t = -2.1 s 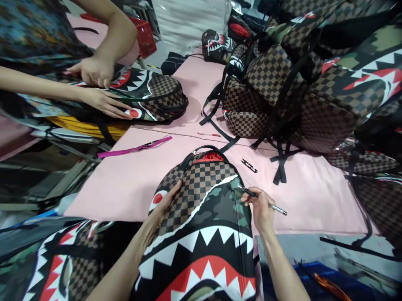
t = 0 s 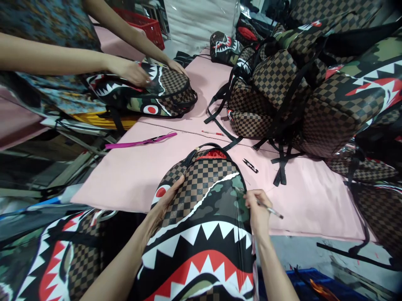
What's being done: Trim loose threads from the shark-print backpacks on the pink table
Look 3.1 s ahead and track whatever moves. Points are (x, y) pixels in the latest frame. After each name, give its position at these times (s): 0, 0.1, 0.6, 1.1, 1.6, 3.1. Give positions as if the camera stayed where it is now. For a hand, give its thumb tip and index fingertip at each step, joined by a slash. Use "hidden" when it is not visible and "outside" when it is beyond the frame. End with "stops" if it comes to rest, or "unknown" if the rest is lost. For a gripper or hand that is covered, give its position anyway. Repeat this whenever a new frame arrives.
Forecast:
slim marker pen: (267, 208) (278, 191) (195, 134) (202, 137) stops
black thread snips: (251, 166) (251, 166) (251, 166) (251, 166) (253, 175) (244, 193)
checkered camo shark-print backpack: (202, 227) (203, 228) (202, 197) (201, 214) (205, 232) (205, 235)
left hand: (186, 179)/(194, 183) (188, 179)/(197, 184) (190, 174)/(201, 180) (188, 169)/(192, 174) (224, 180)/(226, 178) (235, 187)/(235, 189)
right hand: (251, 192)/(249, 197) (261, 179)/(261, 183) (202, 137)/(204, 137) (247, 153)/(248, 151) (259, 177)/(257, 177) (253, 197)/(248, 192)

